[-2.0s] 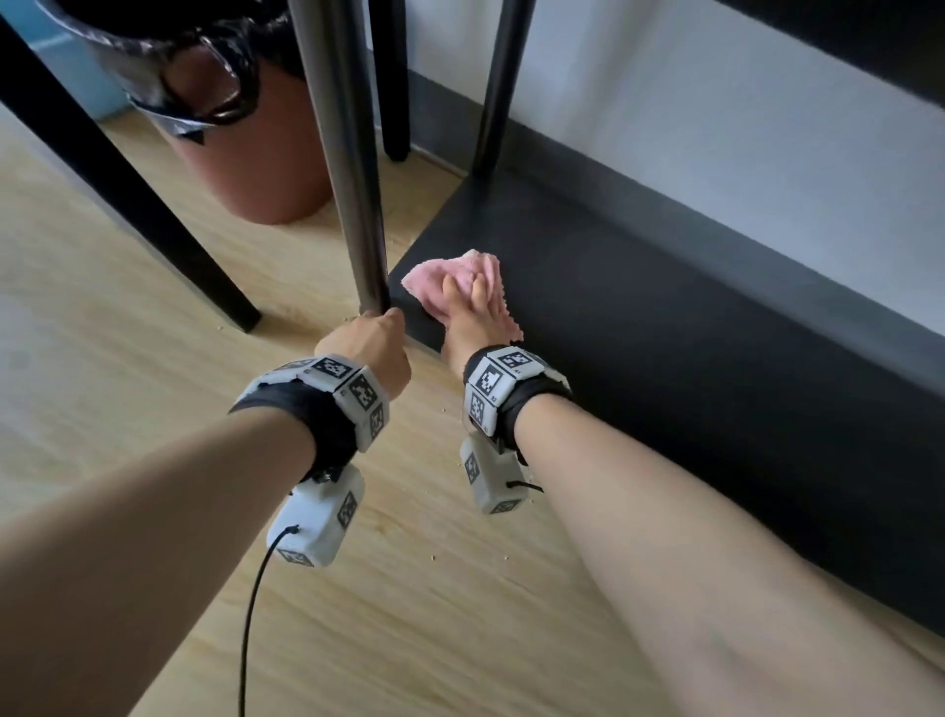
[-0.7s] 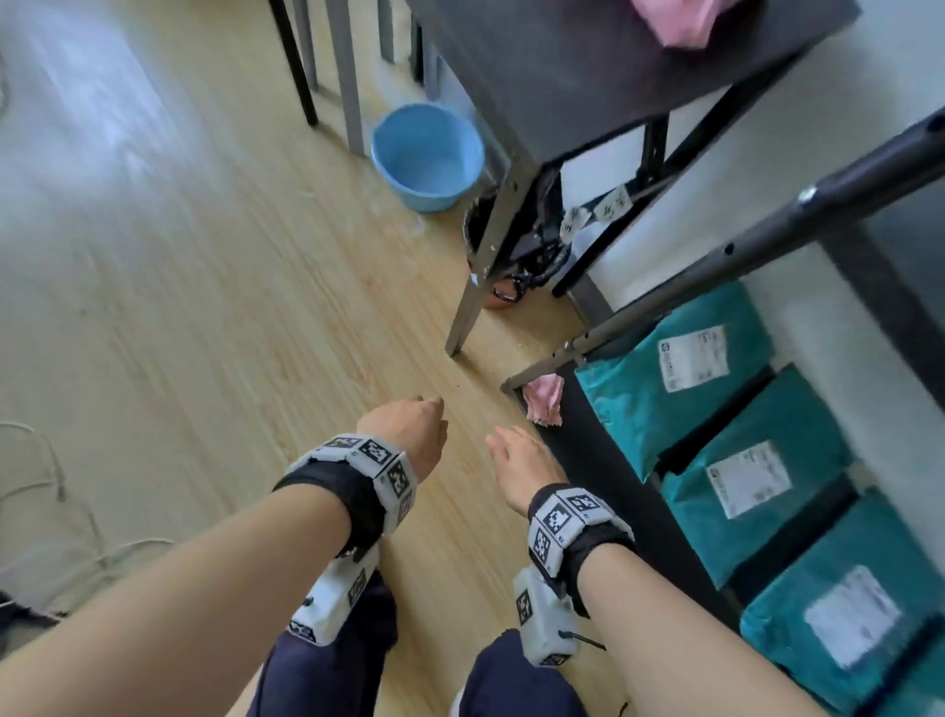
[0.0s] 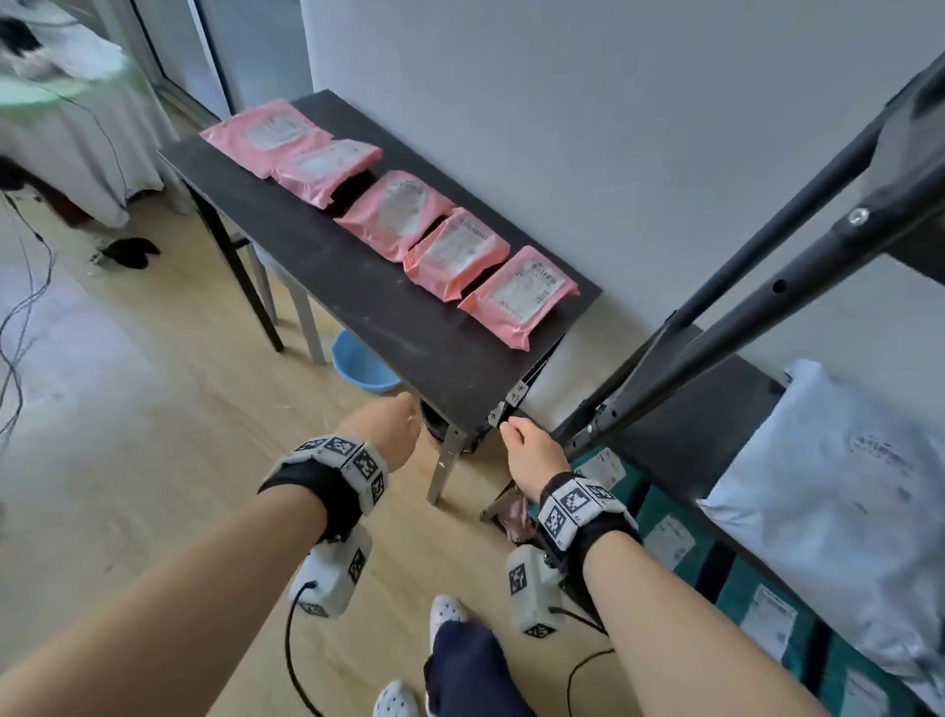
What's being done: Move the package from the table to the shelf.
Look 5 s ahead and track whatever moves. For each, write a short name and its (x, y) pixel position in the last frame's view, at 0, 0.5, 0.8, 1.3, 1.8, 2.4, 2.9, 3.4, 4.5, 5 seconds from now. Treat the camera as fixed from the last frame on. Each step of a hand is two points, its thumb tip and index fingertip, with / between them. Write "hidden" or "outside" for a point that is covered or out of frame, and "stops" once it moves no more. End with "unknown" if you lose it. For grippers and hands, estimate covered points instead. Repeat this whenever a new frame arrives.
small pink package: (520, 294) (520, 294) (520, 294) (524, 299) (524, 291) (529, 292) (520, 289) (485, 380) outside outside
small pink package: (456, 251) (456, 251) (456, 251) (455, 243) (469, 247) (479, 251) (467, 242) (420, 307) outside outside
left hand: (414, 411)/(409, 411) (440, 267)/(440, 264) (432, 231)/(433, 225) (445, 232)/(432, 236) (458, 245)/(453, 244) (475, 260)/(471, 265) (461, 258)/(465, 267) (424, 327)/(437, 331) outside outside
right hand: (505, 420)/(507, 419) (527, 306)/(542, 303) (535, 295)/(550, 312) (537, 310)/(534, 318) (533, 316)/(531, 317) (532, 326)/(542, 330) (528, 335)/(530, 339) (502, 446)/(516, 443) outside outside

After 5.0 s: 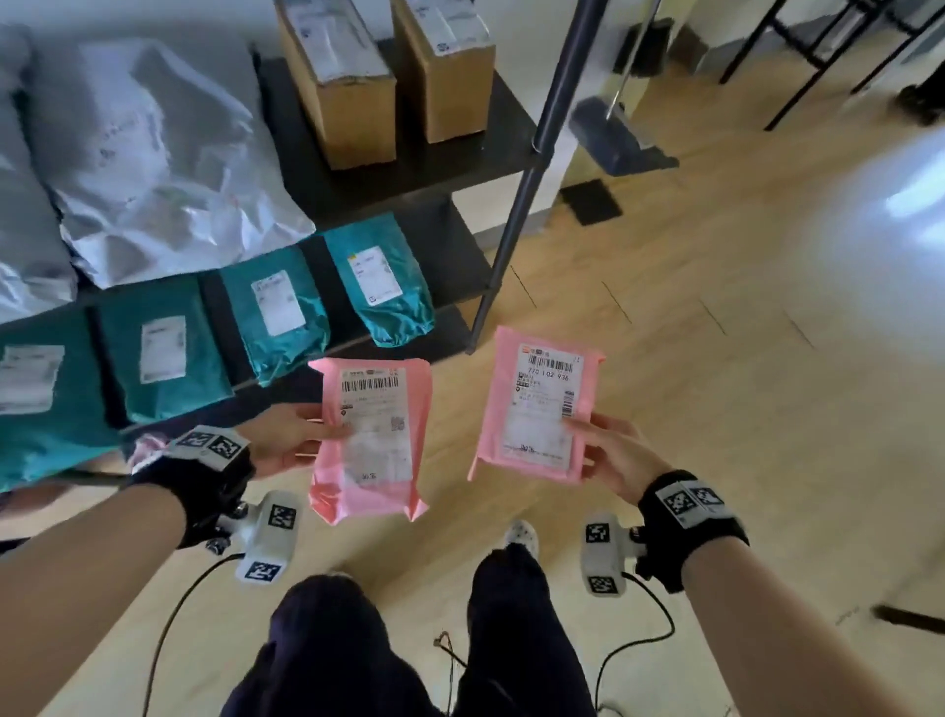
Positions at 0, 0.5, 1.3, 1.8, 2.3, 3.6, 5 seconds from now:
small pink package: (539, 405) (516, 319) (439, 342) (433, 339) (428, 336) (428, 336) hidden
small pink package: (371, 438) (463, 342) (414, 352) (393, 353) (377, 354) (377, 354) hidden
left hand: (352, 437)/(354, 421) (422, 389)/(416, 389) (372, 362)/(369, 362) unknown
right hand: (564, 427)/(551, 420) (528, 359)/(518, 365) (439, 340)/(440, 341) unknown

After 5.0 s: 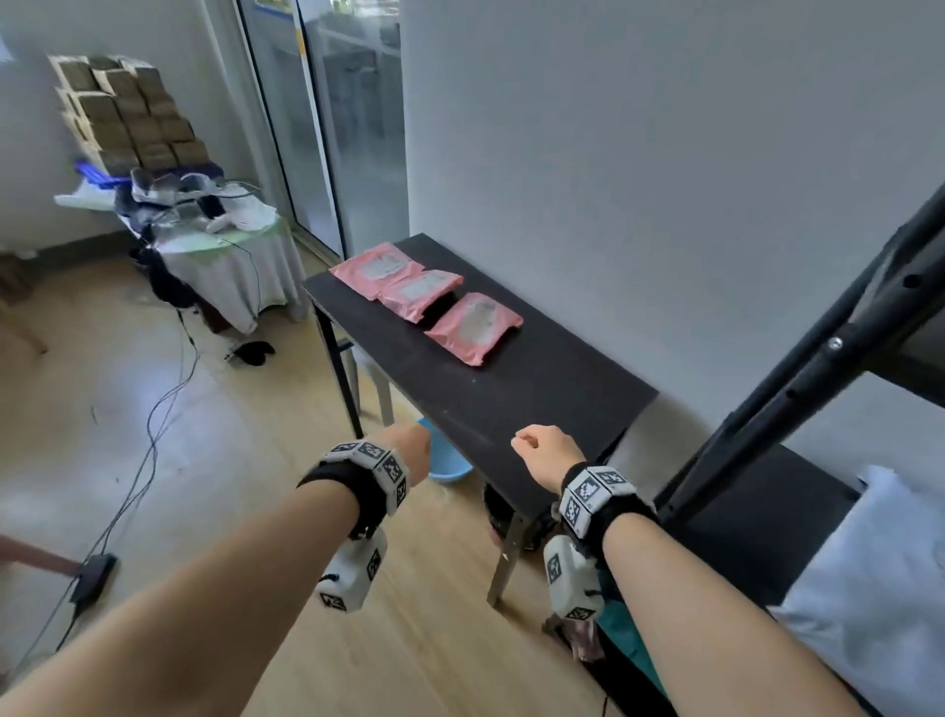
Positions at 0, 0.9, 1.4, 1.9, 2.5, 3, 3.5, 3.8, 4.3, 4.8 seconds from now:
pink package with slanted label: (474, 327) (474, 327) (471, 329) (465, 318) (458, 312) (457, 308) (452, 310) (415, 367) outside outside
pink package with white label: (421, 293) (421, 293) (420, 300) (426, 301) (427, 305) (429, 307) (438, 302) (430, 353) (388, 593) outside
left hand: (421, 450)/(421, 451) (394, 289)/(397, 295) (396, 280)/(398, 284) (414, 281)/(416, 286) (422, 284)/(423, 292) (424, 290)/(420, 288) (433, 279)/(431, 278) (427, 322)/(426, 324) (388, 545)/(397, 554) outside
right hand: (516, 439)/(519, 449) (473, 329)/(480, 333) (488, 334)/(502, 342) (485, 333)/(493, 331) (476, 330)/(482, 333) (475, 332)/(483, 334) (476, 346)/(490, 349) (449, 428)/(460, 422) outside outside

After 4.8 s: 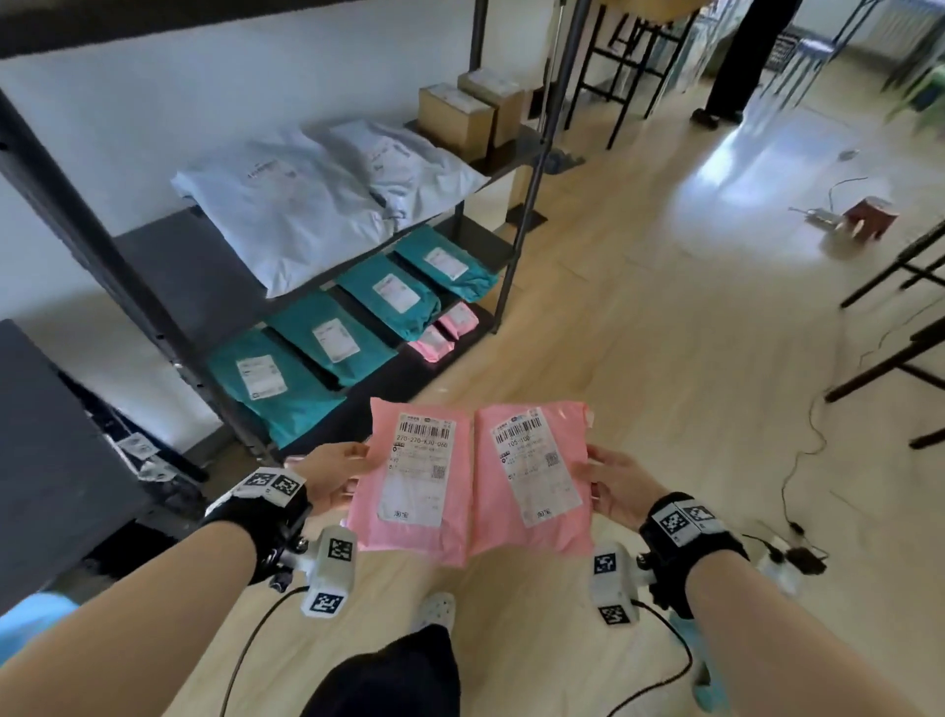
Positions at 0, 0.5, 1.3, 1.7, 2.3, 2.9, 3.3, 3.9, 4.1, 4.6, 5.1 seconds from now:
pink package with slanted label: (532, 475) (566, 345) (451, 354) (414, 366) (393, 367) stops
pink package with white label: (415, 479) (486, 376) (408, 393) (374, 405) (355, 397) stops
left hand: (386, 467)/(384, 469) (465, 370)/(455, 375) (395, 396)/(394, 399) (360, 410)/(362, 411) (343, 402)/(342, 403) (355, 410)/(347, 411) (393, 413)/(388, 414) (439, 407)/(432, 411) (422, 435)/(411, 439) (114, 658)/(103, 655) outside
right hand: (569, 472)/(559, 457) (588, 337)/(576, 334) (463, 346)/(456, 347) (422, 360)/(416, 359) (401, 359)/(396, 357) (417, 358)/(412, 354) (439, 362)/(432, 360) (463, 352)/(451, 357) (432, 389)/(416, 394) (199, 512)/(181, 520) outside

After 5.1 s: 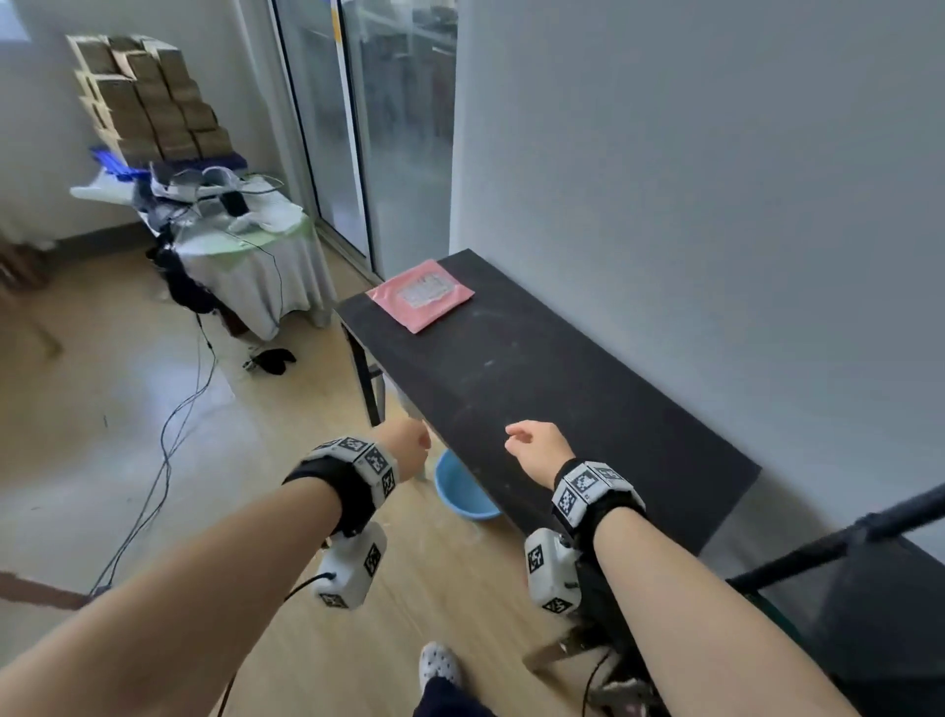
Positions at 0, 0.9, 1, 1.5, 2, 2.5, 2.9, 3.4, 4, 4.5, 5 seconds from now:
flat pink package: (421, 294) (421, 294) (421, 294) (416, 291) (434, 294) (464, 344) (441, 522) outside outside outside outside
left hand: (418, 443)/(422, 442) (368, 282)/(378, 283) (373, 279)/(384, 278) (386, 277)/(392, 283) (396, 276)/(405, 281) (431, 305)/(444, 312) (425, 426)/(441, 440) (488, 662)/(505, 679) outside outside outside
right hand: (506, 445)/(503, 436) (439, 310)/(450, 310) (440, 308)/(455, 309) (432, 305)/(434, 297) (452, 300)/(461, 298) (477, 359)/(496, 358) (444, 574)/(467, 565) outside outside outside outside

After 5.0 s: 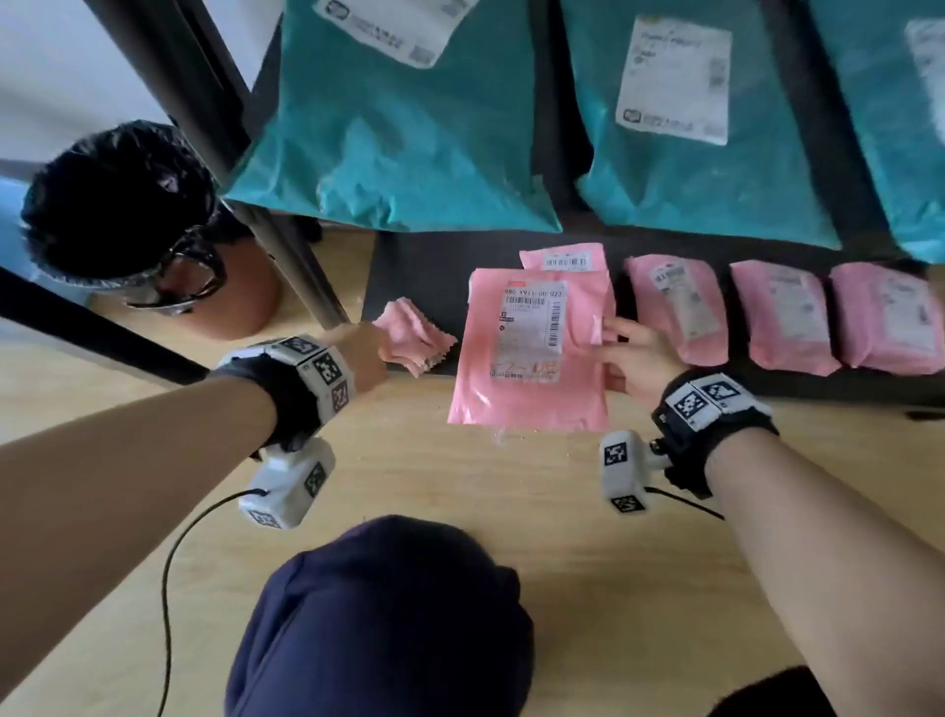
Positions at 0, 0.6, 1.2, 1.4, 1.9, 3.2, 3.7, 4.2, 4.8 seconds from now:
pink cleaning cloth: (412, 336) (412, 336) (412, 336) (412, 336) (412, 336) (392, 337) (404, 347) (430, 387) hidden
flat pink package: (532, 349) (499, 285) (478, 273) (471, 283) (471, 286) (464, 295) stops
left hand: (381, 358)/(382, 360) (380, 365)/(386, 364) (383, 359)/(391, 360) (384, 364)/(390, 367) (380, 358)/(389, 357) (356, 378)/(370, 379) (340, 387)/(353, 386) (287, 409)/(307, 408) unknown
right hand: (578, 354)/(582, 325) (532, 288)/(541, 266) (515, 271)/(506, 257) (515, 282)/(513, 283) (523, 298)/(524, 288) (411, 358)/(402, 336) (398, 351)/(410, 358) (423, 405)/(412, 374) unknown

